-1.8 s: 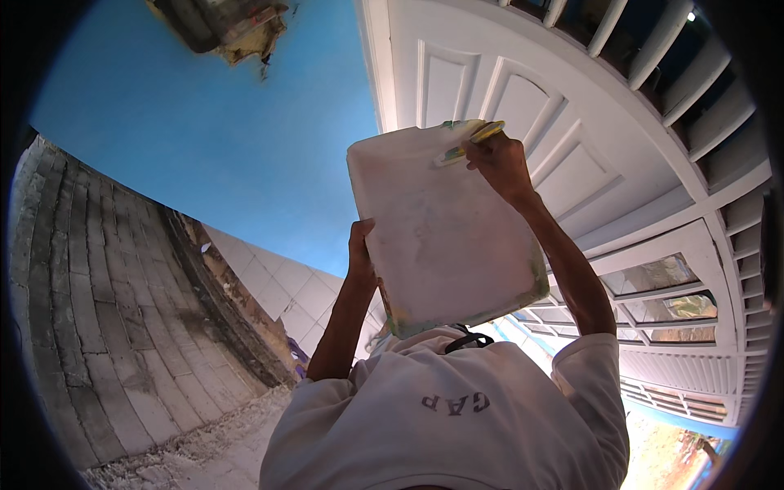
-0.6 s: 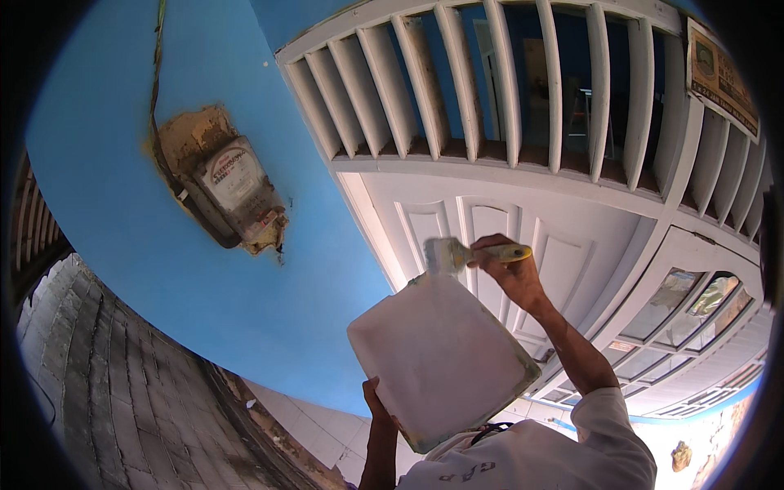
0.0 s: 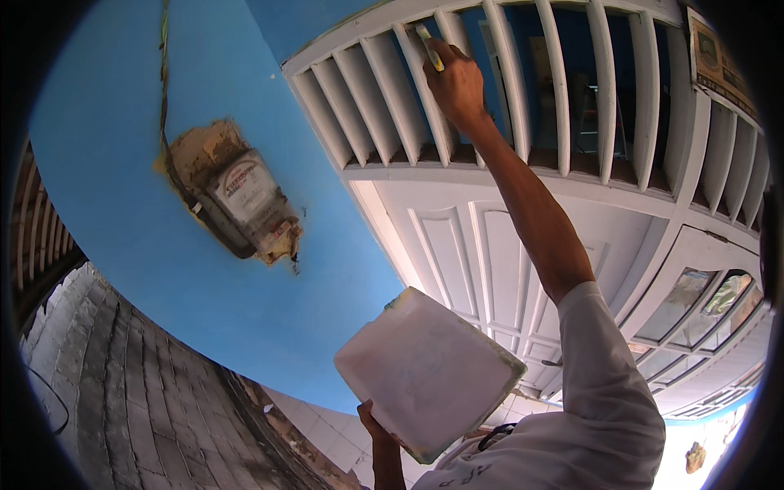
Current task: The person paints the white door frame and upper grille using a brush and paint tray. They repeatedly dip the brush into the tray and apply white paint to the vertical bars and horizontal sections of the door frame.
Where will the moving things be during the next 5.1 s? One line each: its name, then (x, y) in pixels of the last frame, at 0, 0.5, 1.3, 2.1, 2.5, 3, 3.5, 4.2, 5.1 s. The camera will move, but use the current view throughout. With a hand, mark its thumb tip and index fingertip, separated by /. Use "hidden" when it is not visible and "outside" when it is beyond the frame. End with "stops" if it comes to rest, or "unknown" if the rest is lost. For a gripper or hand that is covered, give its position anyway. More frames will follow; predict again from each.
yellow-handled paintbrush: (429, 47) (427, 44) (425, 46) (441, 75) (451, 104) (454, 132) (463, 161) (462, 166) (420, 38)
right hand: (424, 60)/(428, 42) (426, 56)/(428, 41) (429, 60)/(426, 42) (442, 86)/(442, 70) (452, 114)/(452, 98) (455, 144)/(453, 128) (466, 175)/(465, 158) (461, 175)/(462, 160) (415, 44)/(422, 32)

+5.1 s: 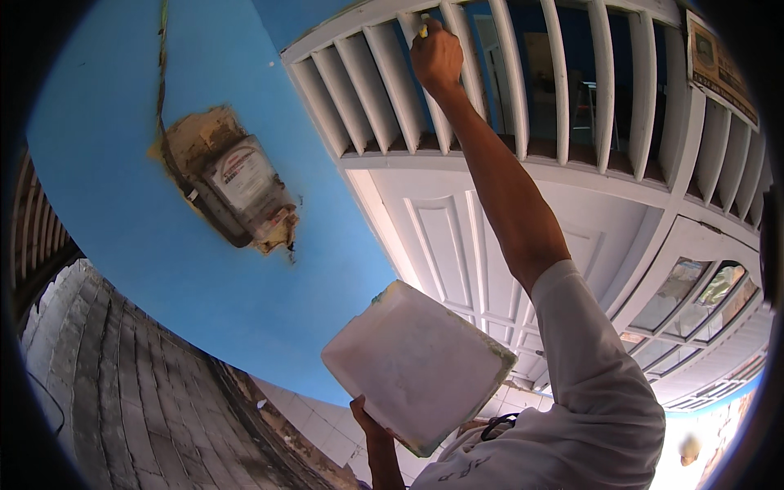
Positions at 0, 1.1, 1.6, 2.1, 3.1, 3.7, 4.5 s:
yellow-handled paintbrush: (424, 27) (430, 25) (449, 80) (448, 71) (461, 113) (464, 125) (462, 129)
right hand: (419, 33)/(426, 22) (425, 33)/(430, 20) (444, 88)/(449, 75) (446, 81)/(447, 72) (459, 120)/(461, 106) (462, 129)/(463, 118) (461, 136)/(461, 122)

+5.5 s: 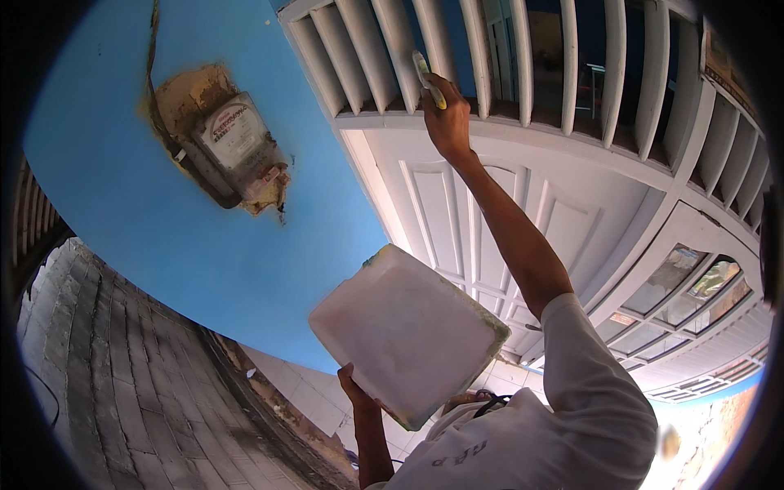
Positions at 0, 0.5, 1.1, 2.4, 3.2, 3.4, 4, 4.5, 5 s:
white plastic paint tray: (408, 336) (411, 330) (421, 325) (420, 326) (412, 329) stops
yellow-handled paintbrush: (428, 80) (406, 32) (409, 237) (442, 296) (534, 88) (510, 60) (508, 62) outside outside
left hand: (348, 365)/(360, 351) (351, 360)/(363, 345) (363, 355)/(376, 338) (366, 352)/(375, 336) (356, 359)/(363, 343) stops
right hand: (427, 91)/(428, 75) (402, 48)/(405, 32) (404, 234)/(410, 237) (442, 307)/(439, 296) (538, 103)/(536, 87) (510, 67)/(513, 56) (506, 62)/(508, 56) outside (488, 7)/outside

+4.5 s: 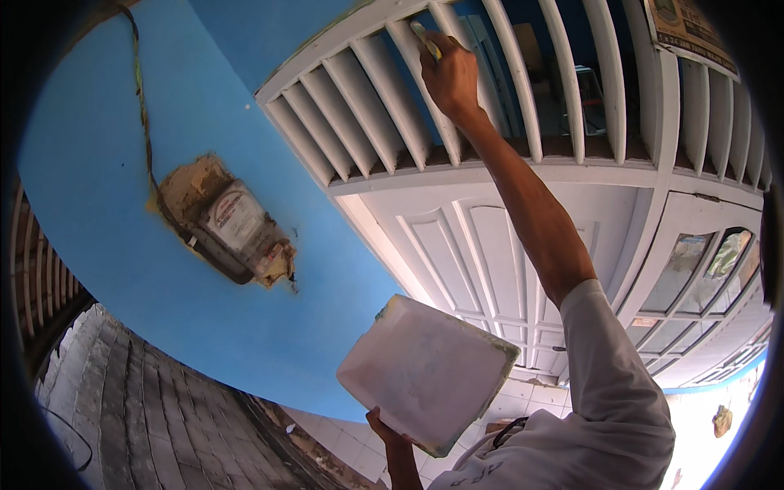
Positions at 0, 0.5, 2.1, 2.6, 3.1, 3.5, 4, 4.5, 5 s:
yellow-handled paintbrush: (426, 40) (425, 48) (430, 68) (466, 142) (460, 117) (460, 108) (456, 101) (478, 151) (478, 163)
right hand: (422, 48)/(426, 35) (425, 59)/(425, 43) (428, 81)/(426, 64) (472, 153)/(467, 136) (461, 130)/(461, 114) (460, 120)/(461, 105) (457, 110)/(459, 98) (482, 156)/(481, 144) (489, 171)/(487, 156)

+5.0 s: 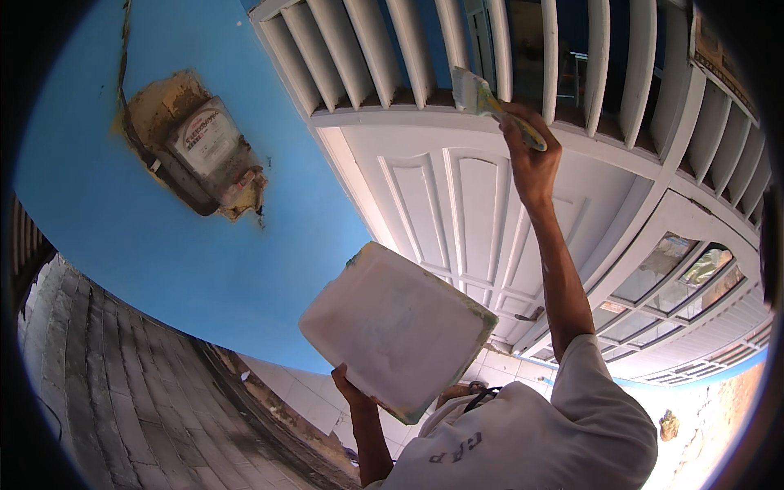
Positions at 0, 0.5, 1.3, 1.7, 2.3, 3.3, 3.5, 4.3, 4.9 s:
white plastic paint tray: (397, 331) (408, 332) (420, 333) stops
yellow-handled paintbrush: (495, 108) (452, 46) (426, 78) (412, 67) (429, 60) (457, 85) (479, 73) (484, 83) (417, 81)
left hand: (342, 365)/(354, 348) (357, 365)/(371, 349) (377, 365)/(389, 345) stops
right hand: (506, 118)/(505, 103) (449, 49)/(449, 35) (413, 83)/(415, 66) (403, 79)/(398, 63) (415, 51)/(425, 40) (455, 90)/(451, 75) (472, 82)/(473, 72) (465, 88)/(480, 82) (412, 87)/(420, 70)

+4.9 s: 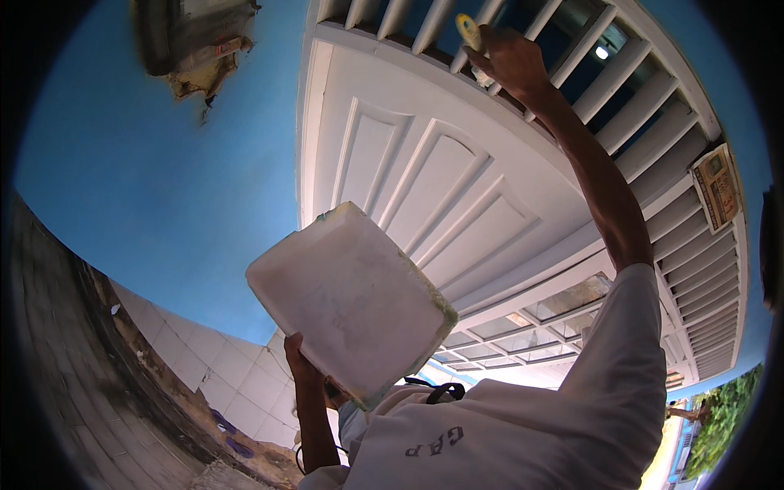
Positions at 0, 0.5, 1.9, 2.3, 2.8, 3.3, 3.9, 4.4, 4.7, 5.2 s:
white plastic paint tray: (352, 304) (350, 305) (357, 300) (356, 302) (356, 304) (355, 300) (355, 298) (355, 297) (360, 290) (366, 288)
yellow-handled paintbrush: (474, 48) (494, 46) outside (545, 37) outside (561, 9) (486, 73) (519, 2) (496, 68) outside
left hand: (297, 334)/(307, 314) (295, 335)/(305, 314) (305, 330)/(316, 309) (302, 331)/(314, 310) (302, 333)/(314, 311) (300, 331)/(313, 309) (300, 326)/(315, 305) (307, 327)/(314, 304) (315, 321)/(320, 304) (324, 318)/(325, 299)
right hand: (466, 50)/(483, 41) (477, 48)/(491, 43) outside (556, 43)/(543, 30) outside (545, 6)/(554, 18) (495, 64)/(501, 55) (531, 9)/outside (504, 69)/(506, 58) outside

